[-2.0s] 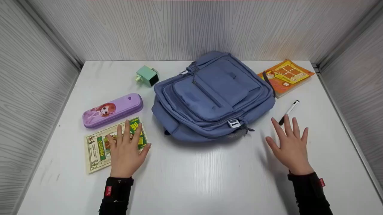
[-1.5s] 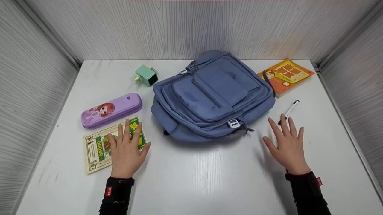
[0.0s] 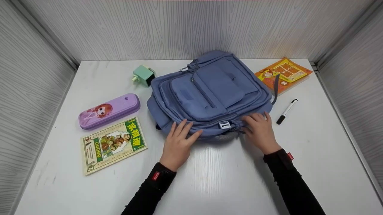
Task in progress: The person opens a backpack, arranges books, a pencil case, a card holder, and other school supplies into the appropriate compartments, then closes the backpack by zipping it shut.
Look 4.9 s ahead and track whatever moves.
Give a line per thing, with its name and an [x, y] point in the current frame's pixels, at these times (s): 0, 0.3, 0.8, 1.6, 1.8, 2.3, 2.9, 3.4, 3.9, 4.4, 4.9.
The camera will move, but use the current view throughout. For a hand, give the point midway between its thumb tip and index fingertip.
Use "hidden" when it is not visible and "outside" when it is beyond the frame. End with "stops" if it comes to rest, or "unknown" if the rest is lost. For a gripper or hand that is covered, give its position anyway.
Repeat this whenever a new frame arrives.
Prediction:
left hand: [192, 132] [180, 129] [178, 128] [222, 146] [222, 145] [212, 143] [177, 138] [164, 136] [179, 139] [175, 134] [159, 126]
right hand: [238, 121] [229, 126] [222, 129] [222, 128] [222, 128] [222, 129] [227, 128] [237, 124] [200, 133] [195, 132] [204, 136]

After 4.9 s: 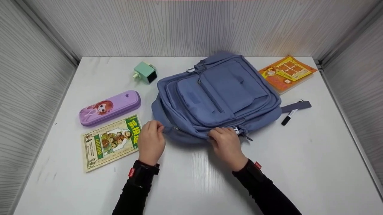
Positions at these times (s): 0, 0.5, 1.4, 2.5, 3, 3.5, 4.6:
blue backpack: [217, 97] [219, 105] [217, 101] [218, 106] [217, 108] [212, 110] [212, 110]
left hand: [160, 124] [147, 123] [157, 134] [156, 127] [153, 106] [151, 97] [153, 111]
right hand: [206, 134] [229, 143] [252, 123] [204, 140] [209, 145] [212, 147] [240, 132]

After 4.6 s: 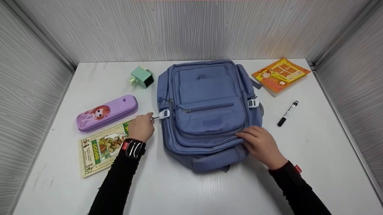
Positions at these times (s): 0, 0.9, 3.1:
blue backpack: [209, 113] [207, 112] [207, 105]
green and cream book: [110, 148] [113, 146] [184, 165]
left hand: [150, 115] [95, 139] [160, 160]
right hand: [237, 134] [240, 115] [240, 81]

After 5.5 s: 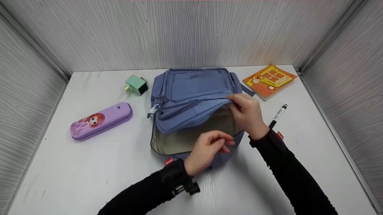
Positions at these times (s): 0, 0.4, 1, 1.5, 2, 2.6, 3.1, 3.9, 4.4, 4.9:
orange book: [270, 81] [270, 81] [270, 81] [270, 81] [270, 79] [268, 84] [266, 87] [267, 86] [273, 73] [280, 75]
right hand: [225, 98] [224, 117] [222, 141] [258, 91] [269, 88] [262, 96] [272, 95] [269, 96] [277, 83] [289, 91]

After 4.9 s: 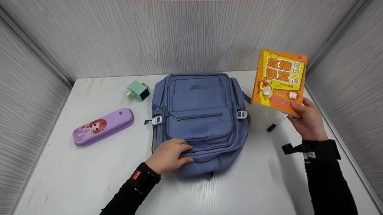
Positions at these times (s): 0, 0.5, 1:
orange book: [279, 81] [266, 107] hidden
left hand: [189, 150] [181, 125] unknown
right hand: [289, 97] [287, 120] unknown

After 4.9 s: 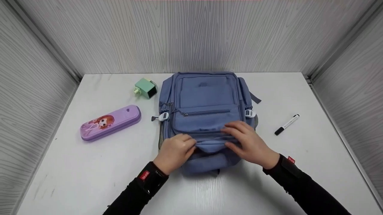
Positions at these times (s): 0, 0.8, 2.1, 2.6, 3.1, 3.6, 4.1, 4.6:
left hand: [194, 142] [194, 151] [176, 134] [194, 152] [201, 154] [184, 148] [190, 154] [195, 155]
right hand: [222, 135] [220, 151] [234, 163] [257, 141] [256, 124] [210, 164] [197, 172] [202, 172]

